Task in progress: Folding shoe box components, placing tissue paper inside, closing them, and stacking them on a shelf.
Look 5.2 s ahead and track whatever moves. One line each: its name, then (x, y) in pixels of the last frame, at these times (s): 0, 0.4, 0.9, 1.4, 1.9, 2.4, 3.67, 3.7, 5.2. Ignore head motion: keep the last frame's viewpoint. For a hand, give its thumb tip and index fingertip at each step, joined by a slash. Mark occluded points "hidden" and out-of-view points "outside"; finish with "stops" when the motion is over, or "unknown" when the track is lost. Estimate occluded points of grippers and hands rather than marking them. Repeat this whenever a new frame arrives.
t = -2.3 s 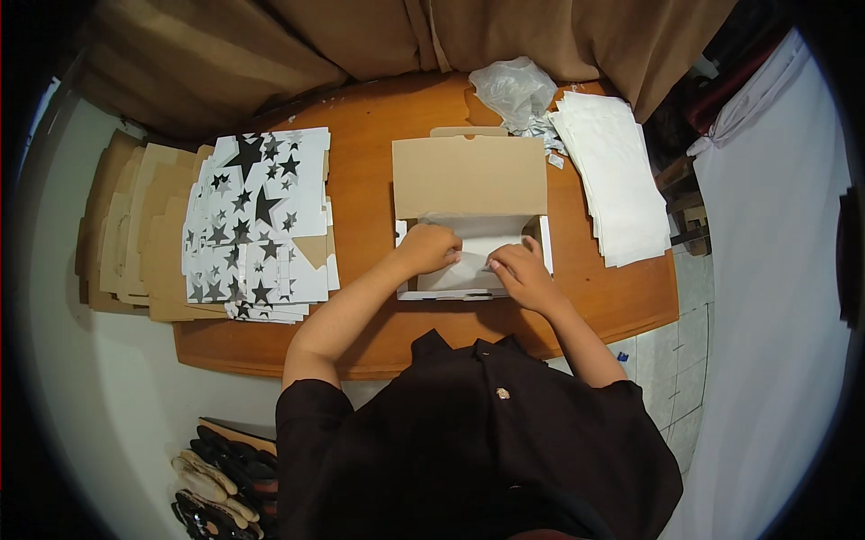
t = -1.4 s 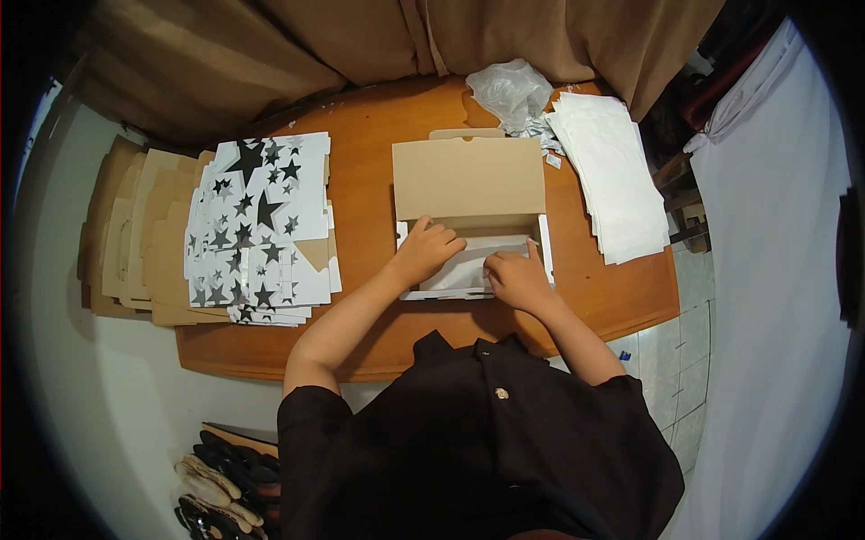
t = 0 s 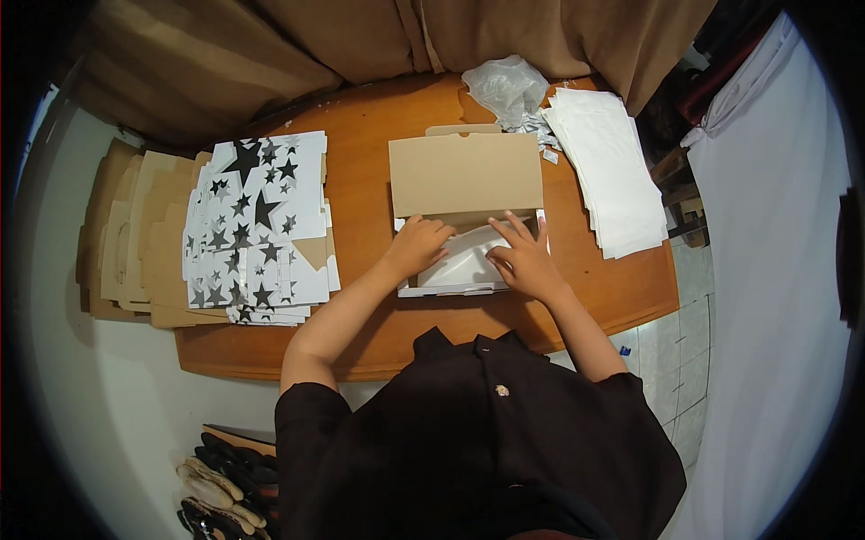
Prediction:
small silica gel packet: hidden hidden hidden (469, 229) (468, 251) (468, 251) hidden hidden hidden
left hand: (443, 246)/(452, 237) (446, 228)/(455, 217) (439, 224)/(442, 220) (434, 266)/(439, 256) (420, 275)/(415, 258) (421, 295)/(429, 285) (428, 286)/(421, 270) (428, 286)/(423, 272) (464, 277)/(463, 267)
right hand: (499, 259)/(498, 257) (503, 243)/(501, 242) (505, 239)/(502, 237) (480, 246)/(474, 238) (525, 181)/(540, 160) (552, 190)/(567, 177) (502, 292)/(517, 269) (502, 292)/(517, 269) (484, 273)/(483, 261)

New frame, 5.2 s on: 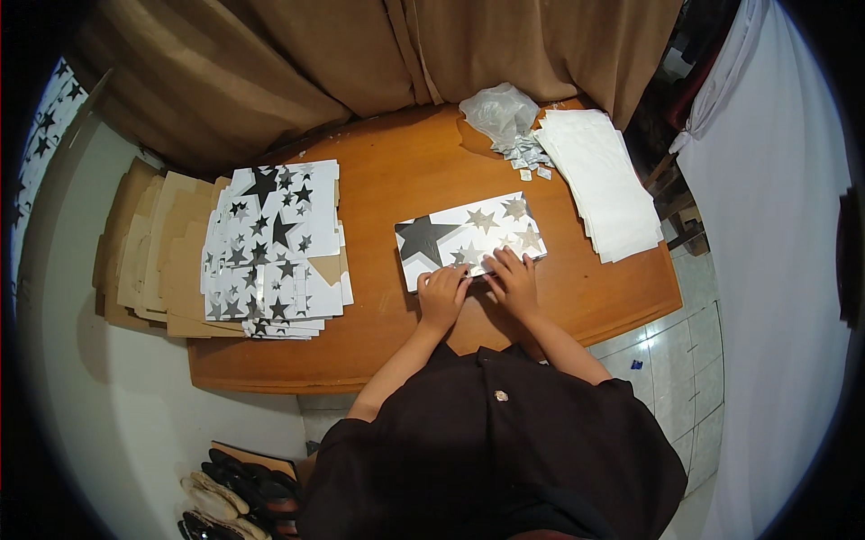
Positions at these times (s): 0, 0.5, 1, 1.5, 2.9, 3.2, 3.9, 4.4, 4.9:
star-patterned shoe box: (470, 242) (455, 253) (408, 239) (421, 289) hidden hidden hidden hidden hidden
left hand: (469, 284)/(468, 275) (441, 291)/(447, 281) (413, 291)/(380, 279) (420, 338)/(396, 319) unknown
right hand: (488, 280)/(486, 268) (487, 272)/(491, 256) (484, 241)/(493, 222) (481, 328)/(484, 305) unknown

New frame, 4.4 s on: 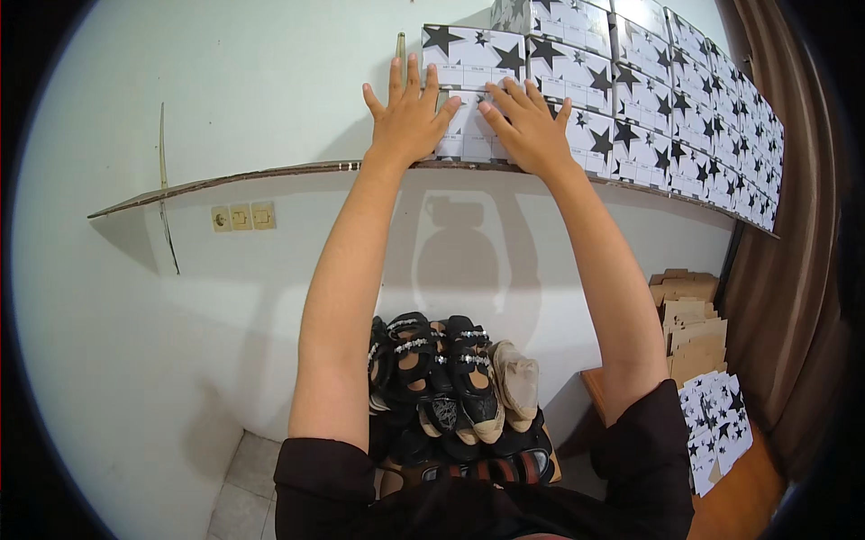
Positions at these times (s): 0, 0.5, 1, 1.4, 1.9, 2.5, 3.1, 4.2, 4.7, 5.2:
star-patterned shoe box: (716, 425) (716, 425) (716, 425) (716, 425) (716, 425) (715, 421) (722, 457) outside outside outside
left hand: (454, 103)/(430, 66) (440, 365)/(447, 341) (500, 462)/(505, 451) (630, 490)/(636, 482) (666, 510)/(681, 495) (693, 479)/(705, 470) (728, 391)/(725, 401) (708, 488)/(712, 500) (694, 510)/(693, 524) (700, 501)/(697, 510)
right hand: (487, 111)/(499, 86) (574, 339)/(578, 325) (611, 489)/(614, 483) (662, 507)/(667, 500) (671, 521)/(688, 508) (701, 509)/(708, 506) (737, 531)/(723, 527) unknown

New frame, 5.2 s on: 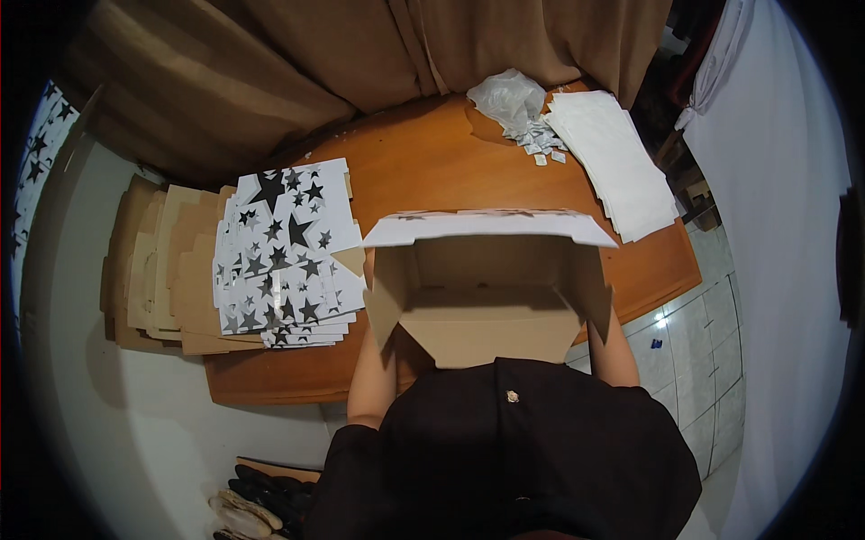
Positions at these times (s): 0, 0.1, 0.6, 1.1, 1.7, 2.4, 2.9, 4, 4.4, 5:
star-patterned shoe box: (487, 281) (486, 268) (479, 260) (486, 268) (495, 268) (492, 274) (484, 271) (492, 275) stops
left hand: (387, 259)/(398, 255) (391, 260)/(400, 256) (406, 243)/(403, 231) (353, 241)/(346, 232) (473, 286)/(458, 227) (464, 305)/(462, 277) (456, 295)/(456, 275) (449, 285)/(418, 252) (440, 284)/(418, 262) (424, 290)/(406, 271)
right hand: (568, 243)/(550, 248) (570, 239)/(551, 245) (570, 232)/(562, 223) (561, 274)/(564, 242) (554, 285)/(557, 267) (569, 271)/(571, 249) (544, 277)/(541, 265) (543, 297)/(558, 252) (540, 287)/(564, 253) (543, 287)/(556, 259)

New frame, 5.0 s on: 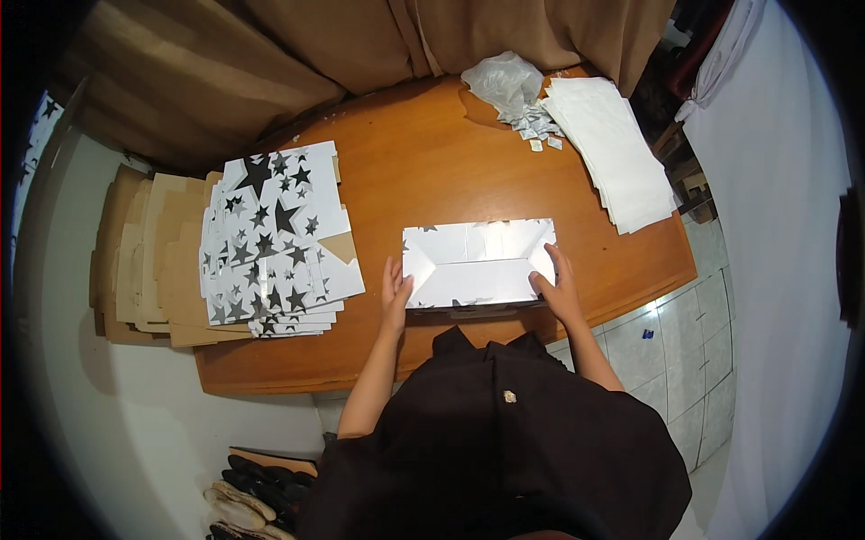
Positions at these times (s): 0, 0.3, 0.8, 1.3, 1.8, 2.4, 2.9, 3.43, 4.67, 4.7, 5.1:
star-patterned shoe box: (478, 266) (461, 254) (496, 233) (495, 241) (495, 243) (498, 265) (493, 262) (499, 252) (496, 234) stops
white tissue paper sheet: (612, 151) (612, 151) (612, 151) (612, 151) (612, 151) (612, 151) (612, 151) (613, 151) (507, 245) (507, 244) (499, 220)
left hand: (412, 280)/(393, 259) (400, 289)/(385, 271) (506, 304)/(499, 301) (510, 314)/(512, 303) (459, 285)/(456, 267) (491, 297)/(480, 263) (491, 276)/(474, 256) (516, 310)/(523, 291) (452, 285)/(425, 261) (451, 284)/(425, 261) (451, 276)/(433, 255)
right hand: (534, 276)/(548, 247) (518, 270)/(528, 242) (561, 256)/(589, 224) (575, 197)/(580, 183) (541, 291)/(544, 280) (507, 286)/(514, 269) (548, 244)/(544, 221) (614, 232)/(616, 226) (560, 235)/(569, 216) (560, 231)/(568, 213) (556, 201)/(563, 185)

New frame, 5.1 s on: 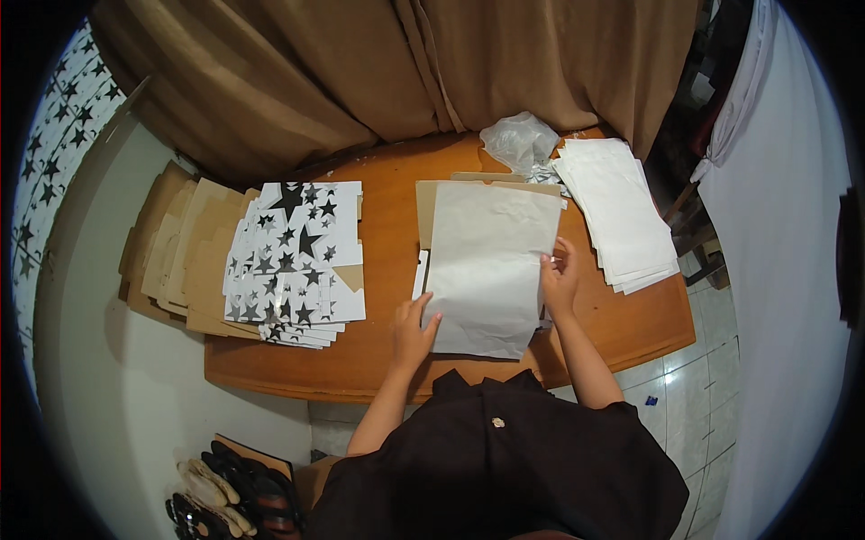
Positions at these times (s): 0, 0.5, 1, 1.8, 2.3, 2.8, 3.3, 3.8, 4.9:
star-patterned shoe box: (427, 261) (427, 261) (427, 261) (427, 261) (427, 261) (427, 261) (427, 261) (479, 284) (483, 293)
white tissue paper sheet: (489, 270) (485, 278) (481, 306) (483, 291) (488, 287) (485, 295) (477, 296) (474, 294) hidden
small silica gel packet: (564, 204) (562, 204) (561, 205) (562, 244) (563, 247) (546, 235) (484, 279) (464, 292) hidden
left hand: (440, 315)/(426, 294) (499, 306)/(513, 291) (497, 311)/(506, 309) (460, 292)/(458, 286) (468, 271)/(472, 249) (467, 313)/(473, 304) (467, 309)/(470, 299) (450, 320)/(451, 306) (454, 338)/(466, 324)
right hand: (546, 258)/(554, 242) (544, 251)/(554, 235) (558, 228)/(563, 213) (564, 256)/(569, 250) (564, 257)/(572, 248) (553, 247)/(557, 243) (500, 288)/(492, 282) (531, 239)/(536, 217) (515, 302)/(564, 274)

